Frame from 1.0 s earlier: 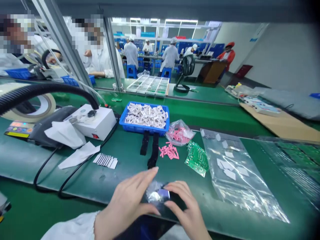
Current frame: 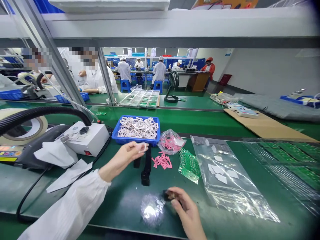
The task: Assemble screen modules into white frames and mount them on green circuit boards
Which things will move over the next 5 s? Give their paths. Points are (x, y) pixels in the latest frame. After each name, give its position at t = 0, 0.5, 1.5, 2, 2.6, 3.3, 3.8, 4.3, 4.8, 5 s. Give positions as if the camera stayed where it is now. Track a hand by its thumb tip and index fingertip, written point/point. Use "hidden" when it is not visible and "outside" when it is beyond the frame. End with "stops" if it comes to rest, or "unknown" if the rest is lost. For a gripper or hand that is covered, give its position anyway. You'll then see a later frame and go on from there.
small dark glass screen: (169, 195) (158, 209) outside outside (74, 223) (83, 224) outside outside outside outside
white plastic frame: (143, 147) (153, 225) outside outside (74, 224) (83, 223) outside outside outside outside
white backlight panel: hidden hidden hidden hidden hidden (112, 176) (106, 224) outside outside (125, 237)
left hand: (143, 145)/(141, 149) outside/(155, 211) outside outside/(151, 227) (64, 227)/(79, 210) (73, 221)/(88, 206) (76, 236)/(97, 227) outside outside outside
right hand: (172, 198)/(170, 192) (162, 216)/(158, 204) outside outside (85, 218)/(95, 194) (109, 184)/(112, 172) (103, 239)/(103, 211) outside/(111, 238) outside/(121, 234) outside

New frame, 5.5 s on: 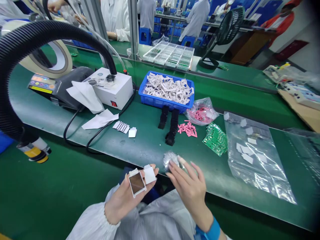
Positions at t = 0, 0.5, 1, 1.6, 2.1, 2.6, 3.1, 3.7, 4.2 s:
small dark glass screen: (137, 183) (89, 194) (35, 191) (46, 187) (69, 162) (81, 169) (149, 191) (170, 193) (176, 194)
white plastic frame: (137, 183) (89, 194) (35, 191) (46, 187) (69, 162) (81, 169) (149, 191) (170, 193) (176, 194)
white backlight panel: (150, 174) (121, 177) (57, 163) (54, 160) (62, 174) (111, 175) (183, 186) (205, 188) (210, 206)
left hand: (128, 171)/(145, 169) (72, 191)/(98, 185) (31, 186)/(41, 178) (45, 186)/(51, 178) (65, 161)/(72, 154) (79, 166)/(86, 161) (140, 181)/(153, 177) (162, 185)/(175, 180) (168, 191)/(178, 181)
right hand: (171, 173)/(168, 170) (121, 172)/(114, 170) (58, 157)/(52, 163) (53, 158)/(51, 163) (61, 170)/(63, 174) (112, 177)/(107, 171) (193, 186)/(172, 179) (214, 187)/(190, 191) (215, 216)/(205, 196)

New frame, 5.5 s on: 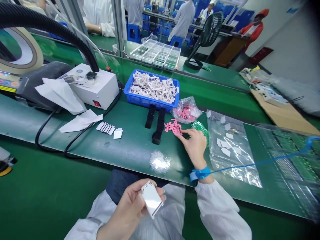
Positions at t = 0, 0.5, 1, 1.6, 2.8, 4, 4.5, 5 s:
small dark glass screen: hidden hidden hidden hidden hidden (48, 170) (46, 174) (70, 168)
white plastic frame: (151, 199) (151, 199) (153, 193) (151, 197) (150, 197) (48, 170) (46, 174) (70, 168)
pink rubber connector strip: hidden (179, 133) (159, 201) (156, 209) (160, 201) hidden hidden hidden
left hand: (142, 191)/(154, 184) (141, 192)/(154, 184) (146, 184)/(157, 180) (143, 188)/(157, 185) (142, 202)/(151, 188) (41, 173)/(45, 162) (37, 177)/(45, 166) (66, 168)/(66, 160)
right hand: (176, 131)/(180, 132) (178, 132)/(179, 135) (167, 198)/(166, 203) (165, 204)/(161, 206) unknown

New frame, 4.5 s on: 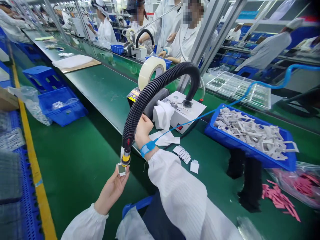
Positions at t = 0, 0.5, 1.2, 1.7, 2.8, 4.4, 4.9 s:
small dark glass screen: (122, 169) (151, 182) outside outside outside hidden hidden
white plastic frame: (122, 169) (151, 183) outside outside outside outside outside
left hand: (119, 169)/(121, 161) (147, 179)/(151, 173) outside outside outside outside outside
right hand: (139, 112)/(137, 114) (202, 192)/(197, 202) outside outside outside unknown

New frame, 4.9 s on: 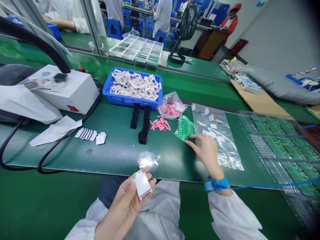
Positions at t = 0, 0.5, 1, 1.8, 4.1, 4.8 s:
green circuit board: (183, 132) (157, 166) (134, 185) (141, 190) hidden (168, 72)
left hand: (135, 176)/(142, 169) (133, 181)/(141, 170) (131, 195)/(145, 180) (136, 208)/(143, 178) unknown
right hand: (185, 138)/(190, 138) (166, 167)/(173, 166) (141, 188)/(157, 185) (141, 207)/(155, 187) unknown

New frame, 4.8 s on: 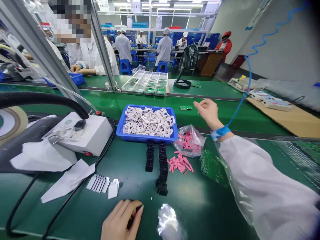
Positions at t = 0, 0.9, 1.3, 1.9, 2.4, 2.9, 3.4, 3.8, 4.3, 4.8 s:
small dark glass screen: hidden (163, 198) outside outside outside outside outside hidden outside outside
left hand: (140, 207)/(142, 207) (144, 225)/(147, 213) outside unknown
right hand: (195, 103)/(198, 107) (167, 203)/(171, 208) outside outside outside outside outside unknown

